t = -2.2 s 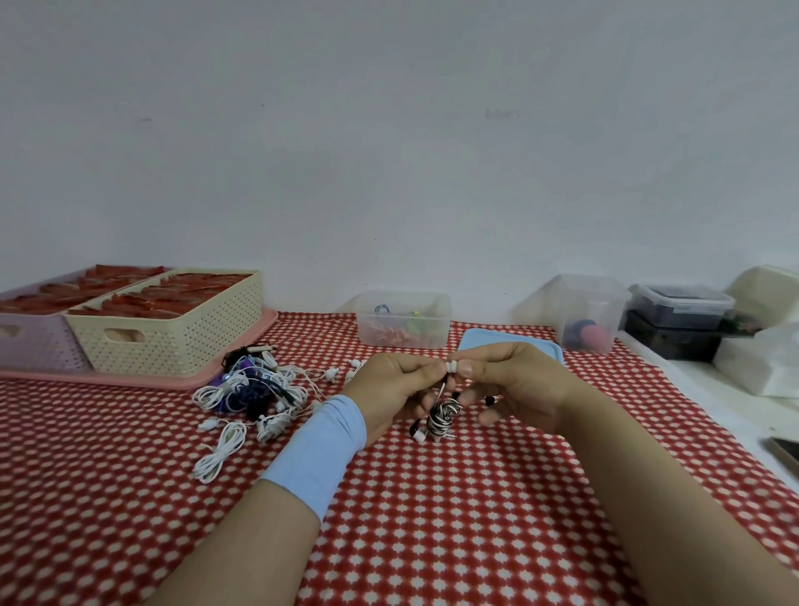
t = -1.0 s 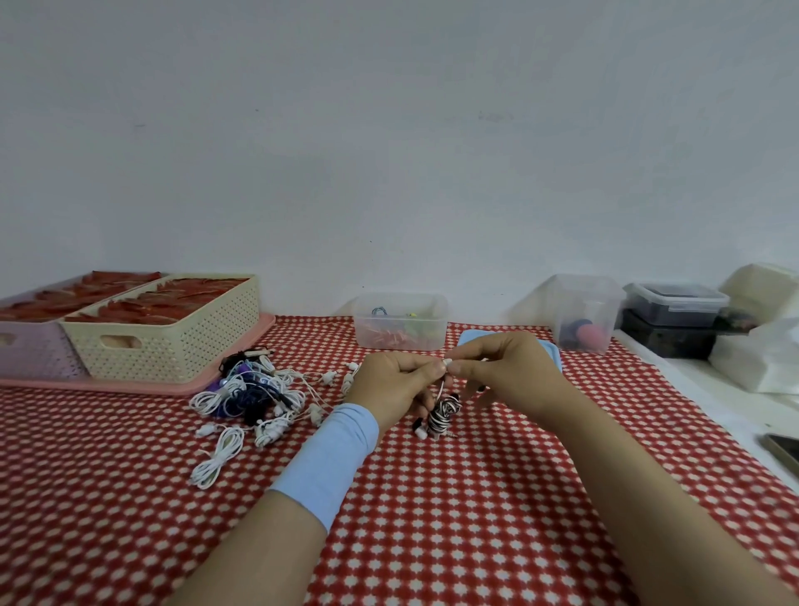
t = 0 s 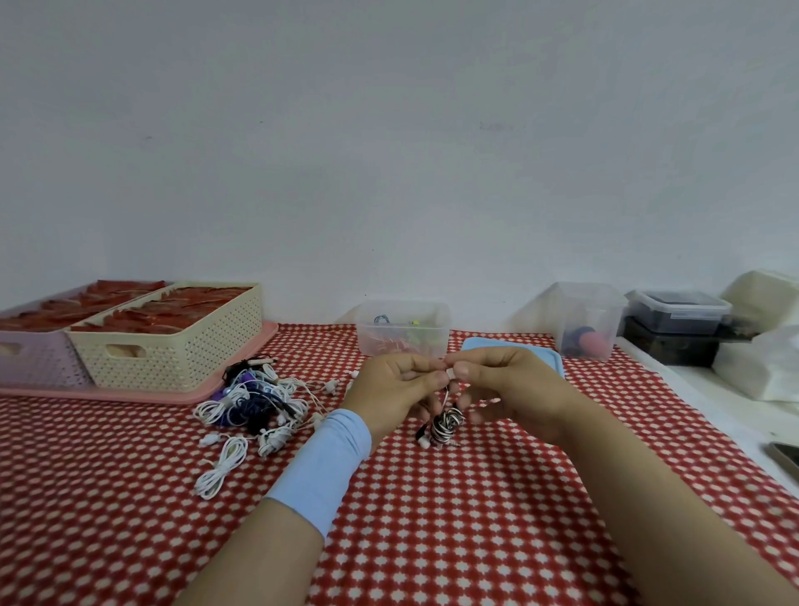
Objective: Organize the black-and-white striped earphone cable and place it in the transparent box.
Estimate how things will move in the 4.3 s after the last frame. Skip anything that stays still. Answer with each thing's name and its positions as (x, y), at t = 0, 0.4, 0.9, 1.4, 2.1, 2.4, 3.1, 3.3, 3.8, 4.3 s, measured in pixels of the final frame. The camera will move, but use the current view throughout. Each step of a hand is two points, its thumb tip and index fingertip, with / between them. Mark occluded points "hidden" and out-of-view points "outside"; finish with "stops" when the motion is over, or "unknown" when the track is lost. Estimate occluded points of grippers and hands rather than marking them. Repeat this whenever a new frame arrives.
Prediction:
black-and-white striped earphone cable: (446, 422) (448, 423) (426, 416) (431, 410) (413, 417) (409, 413) (437, 411) (437, 412) (442, 421) (429, 405)
white silicone ear tip: (452, 371) (451, 371) (424, 357) hidden hidden hidden hidden hidden hidden hidden
left hand: (447, 378)/(451, 371) (447, 377)/(455, 370) (425, 366)/(428, 357) (419, 379)/(415, 365) (403, 384)/(407, 373) (401, 381)/(407, 360) (419, 383)/(422, 366) (422, 380)/(428, 365) (428, 391)/(434, 374) (420, 384)/(423, 377)
right hand: (453, 370)/(440, 366) (450, 371)/(437, 368) (428, 402)/(424, 387) (444, 372)/(441, 375) (413, 419)/(402, 409) (408, 421)/(397, 412) (434, 354)/(423, 382) (433, 366)/(422, 383) (435, 381)/(432, 392) (429, 414)/(427, 408)

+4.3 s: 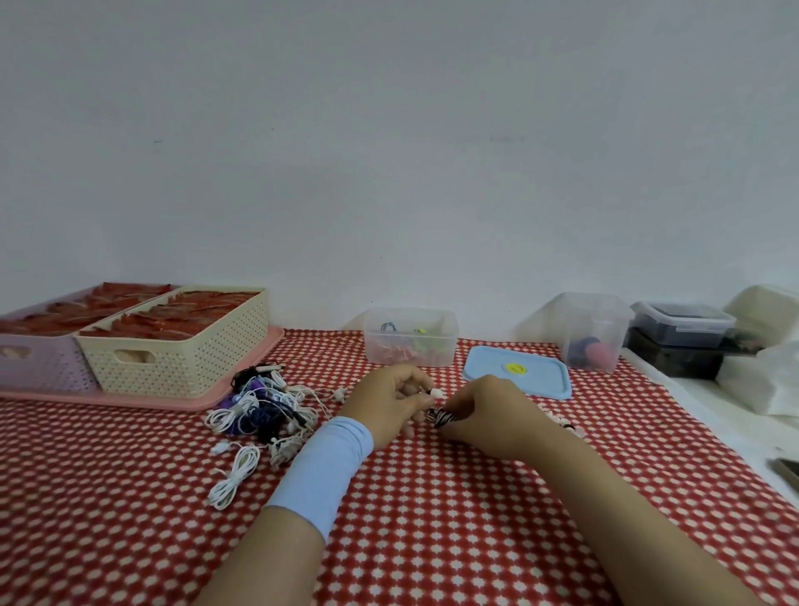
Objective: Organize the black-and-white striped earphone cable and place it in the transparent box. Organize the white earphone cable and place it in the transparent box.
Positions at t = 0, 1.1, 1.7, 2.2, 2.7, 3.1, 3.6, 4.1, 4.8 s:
white earphone cable: hidden (366, 408) (360, 403) (430, 369) (436, 405) (448, 411) (436, 406) (460, 423) (458, 431)
left hand: (431, 395)/(434, 388) (382, 316)/(384, 311) (363, 369)/(362, 365) (429, 374)/(429, 372) (423, 384)/(442, 376) (464, 384)/(447, 399) (453, 377)/(460, 376) (458, 371)/(468, 383) (465, 378)/(472, 391)
right hand: (440, 425)/(438, 419) (407, 311)/(401, 316) (370, 396)/(368, 388) (449, 365)/(447, 368) (495, 407)/(499, 411) (491, 392)/(484, 392) (470, 381)/(468, 376) (472, 375)/(459, 373) (469, 384)/(454, 379)

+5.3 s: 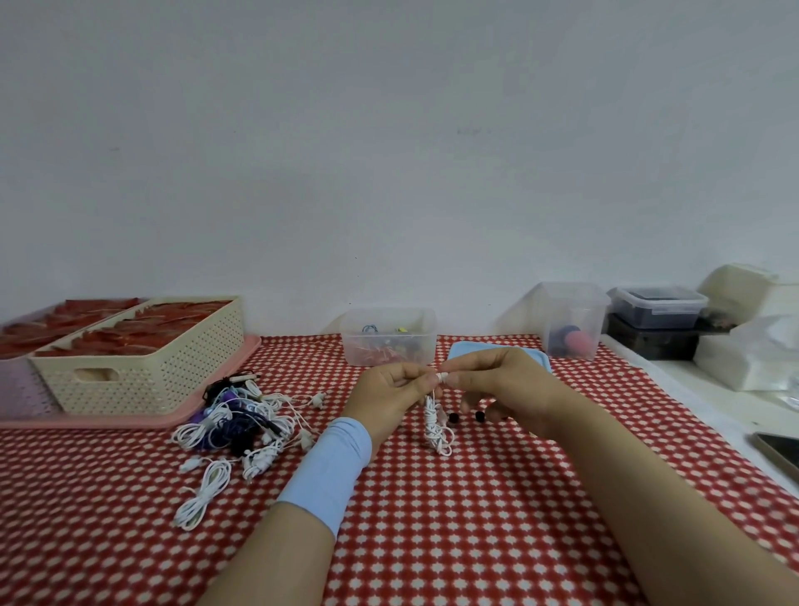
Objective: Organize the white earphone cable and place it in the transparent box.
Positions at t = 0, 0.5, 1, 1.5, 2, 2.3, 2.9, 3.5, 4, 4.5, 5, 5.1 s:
white earphone cable: (436, 429) (437, 430) (448, 435) (442, 427) (439, 429) (436, 427) (435, 425) (433, 416) (409, 404) (422, 412) (424, 421) (422, 421)
white silicone ear tip: (443, 376) (441, 376) (449, 378) (432, 373) (424, 380) (413, 378) hidden hidden hidden hidden hidden hidden
white silicone ear tip: hidden hidden hidden hidden hidden hidden (457, 416) hidden hidden (435, 366) stops
left hand: (437, 375)/(440, 375) (438, 376)/(443, 375) (450, 383)/(458, 381) (427, 379)/(429, 369) (430, 390)/(429, 377) (415, 383)/(418, 369) (427, 393)/(430, 395) (416, 366)/(425, 367) (408, 350)/(420, 352) (418, 358)/(431, 363) (428, 365)/(440, 366) (429, 366)/(441, 368)
right hand: (446, 378)/(436, 377) (446, 368)/(437, 373) (450, 378)/(438, 381) (509, 361)/(500, 364) (521, 395)/(512, 399) (504, 387)/(500, 390) (464, 412)/(456, 414) (446, 418)/(447, 413) (437, 411)/(430, 404) (444, 360)/(433, 363) (440, 366)/(424, 362) (440, 369)/(424, 364)

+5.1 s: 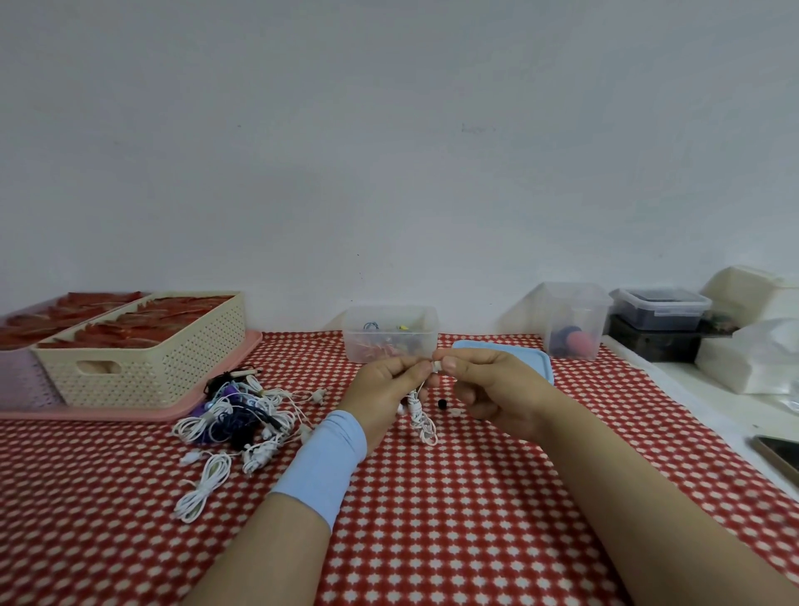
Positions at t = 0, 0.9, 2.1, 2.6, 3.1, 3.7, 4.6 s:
white earphone cable: (422, 419) (414, 426) (424, 424) (425, 421) (433, 421) (431, 415) (441, 396)
white silicone ear tip: (438, 366) (436, 373) (435, 374) (438, 371) (441, 372) (438, 365) (410, 360)
left hand: (430, 364)/(442, 365) (432, 373)/(442, 375) (434, 381)/(432, 372) (434, 378)/(433, 367) (443, 383)/(447, 374) (439, 375)/(440, 372) (419, 376)/(416, 354)
right hand: (441, 367)/(425, 361) (438, 376)/(422, 373) (436, 374)/(432, 370) (443, 355)/(433, 355) (440, 374)/(427, 371) (438, 364)/(428, 363) (435, 388)/(433, 401)

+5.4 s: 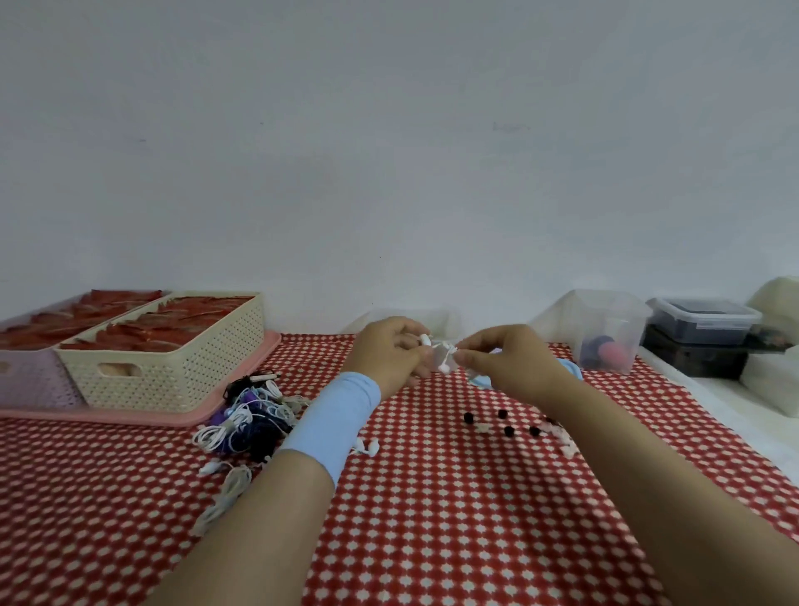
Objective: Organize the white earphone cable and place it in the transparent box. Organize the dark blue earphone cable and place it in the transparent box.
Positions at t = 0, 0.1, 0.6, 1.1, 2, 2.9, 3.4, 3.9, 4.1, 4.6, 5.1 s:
white earphone cable: (442, 351) (432, 335) (401, 334) hidden hidden hidden hidden hidden hidden hidden hidden
dark blue earphone cable: (256, 432) (256, 432) hidden hidden (246, 439) (329, 354) (435, 405) (446, 439) (467, 445) (445, 425) (455, 431)
white silicone ear tip: (424, 339) (418, 319) hidden hidden hidden hidden hidden hidden hidden hidden hidden
left hand: (429, 350)/(428, 336) (420, 325)/(421, 316) (388, 318)/(396, 314) (355, 349)/(363, 352) (252, 412)/(268, 421) (345, 341)/(346, 336) (441, 387)/(436, 399) (459, 405)/(472, 410) (484, 458)/(483, 438) (445, 376)/(460, 379) (456, 389)/(469, 380)
right hand: (455, 351)/(455, 358) (446, 328)/(445, 332) (415, 324)/(413, 315) (371, 350)/(362, 357) (261, 436)/(263, 418) (348, 347)/(344, 358) (472, 400)/(482, 420) (500, 405)/(491, 403) (505, 428)/(500, 422) (492, 382)/(490, 391) (481, 381)/(473, 383)

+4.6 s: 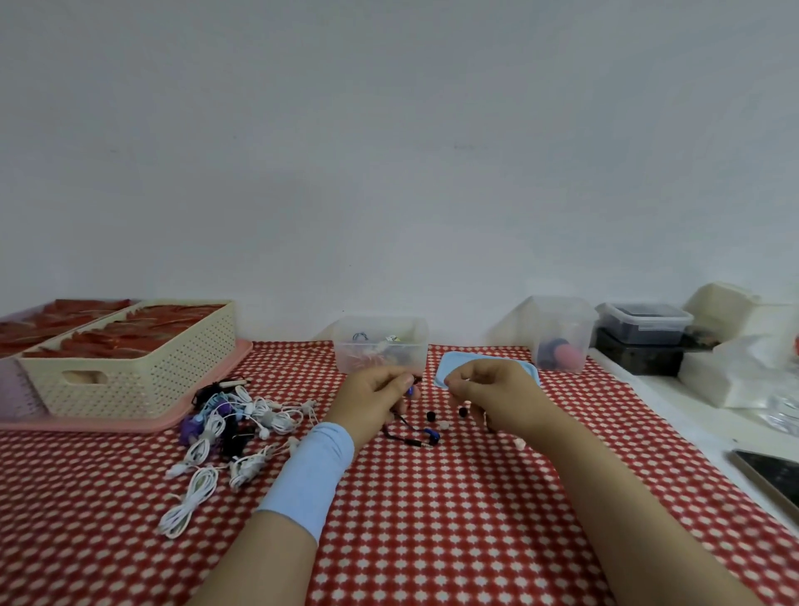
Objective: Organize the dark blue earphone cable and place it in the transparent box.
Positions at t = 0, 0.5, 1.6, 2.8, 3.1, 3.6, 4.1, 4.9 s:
dark blue earphone cable: (407, 422) (416, 427) (419, 433) (420, 436) (421, 437) (427, 436) (413, 435) (413, 432)
black silicone ear tip: hidden (437, 381) (434, 385) (436, 394) (434, 398) (442, 392) (418, 384) (389, 396)
left hand: (406, 376)/(421, 378) (417, 388)/(430, 379) (424, 389)/(437, 384) (435, 405)/(433, 392) (435, 407)/(434, 392) (442, 403)/(452, 367) (420, 396)/(422, 373) (396, 398)/(396, 376)
right hand: (450, 381)/(448, 389) (440, 379)/(432, 382) (438, 384)/(423, 385) (439, 397)/(434, 394) (438, 396)/(431, 395) (443, 383)/(430, 390) (472, 396)/(466, 391) (454, 396)/(446, 398)

